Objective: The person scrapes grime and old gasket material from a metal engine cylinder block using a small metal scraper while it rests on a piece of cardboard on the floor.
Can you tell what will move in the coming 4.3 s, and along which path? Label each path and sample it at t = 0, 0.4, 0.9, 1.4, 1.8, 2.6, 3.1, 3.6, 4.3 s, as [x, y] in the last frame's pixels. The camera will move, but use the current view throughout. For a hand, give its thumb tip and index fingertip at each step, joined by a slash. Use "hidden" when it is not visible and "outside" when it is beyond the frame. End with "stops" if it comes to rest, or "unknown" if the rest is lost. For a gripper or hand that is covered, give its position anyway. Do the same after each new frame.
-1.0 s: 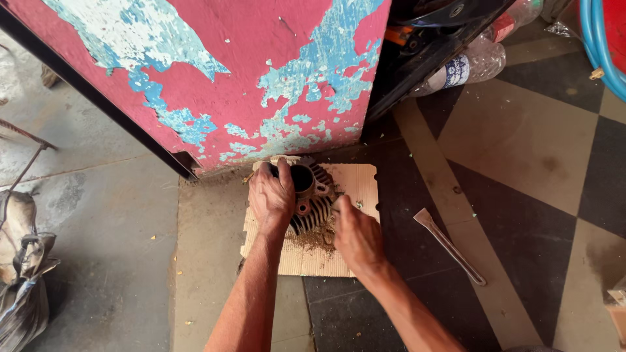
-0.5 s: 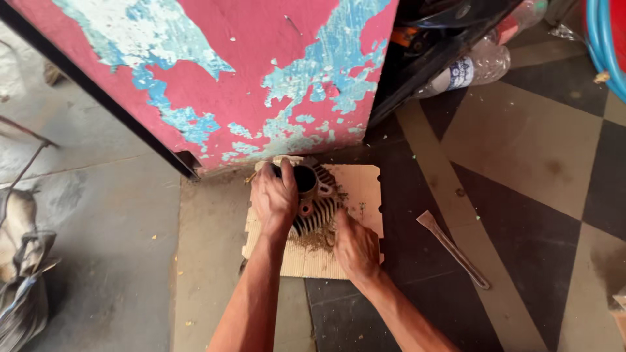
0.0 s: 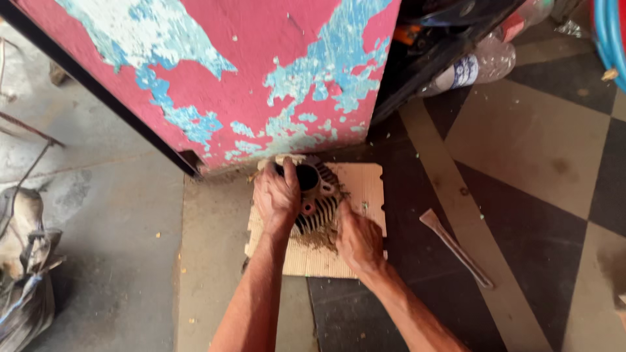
small flat metal scraper: [342, 202] [350, 212] [343, 209] [341, 210] [339, 204] [337, 206] [344, 215] [332, 219] [333, 219]
right hand: [345, 221]/[342, 214] [356, 218]/[354, 214] [341, 221]/[341, 213] [345, 234]/[346, 222] [339, 212]/[338, 207] [345, 211]/[341, 210] [347, 224]/[350, 216] [333, 230]/[330, 216] [335, 235]/[329, 222]

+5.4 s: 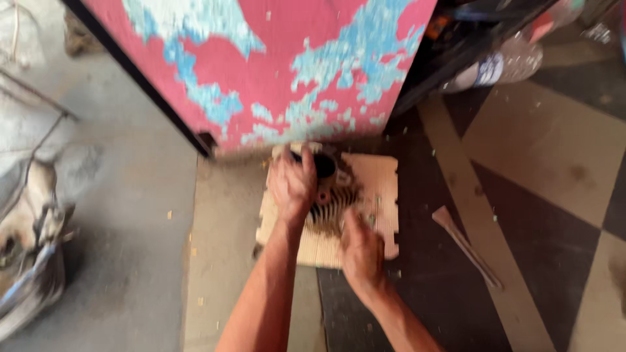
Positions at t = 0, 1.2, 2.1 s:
finned metal engine cylinder block: [324, 185] [315, 184] [329, 210]
small flat metal scraper: [347, 212] [409, 208] [384, 211]
left hand: [307, 147]/[287, 145] [308, 167]/[267, 160] [320, 198]/[322, 170]
right hand: [351, 235]/[348, 224] [414, 213]/[409, 208] [392, 213]/[386, 212]

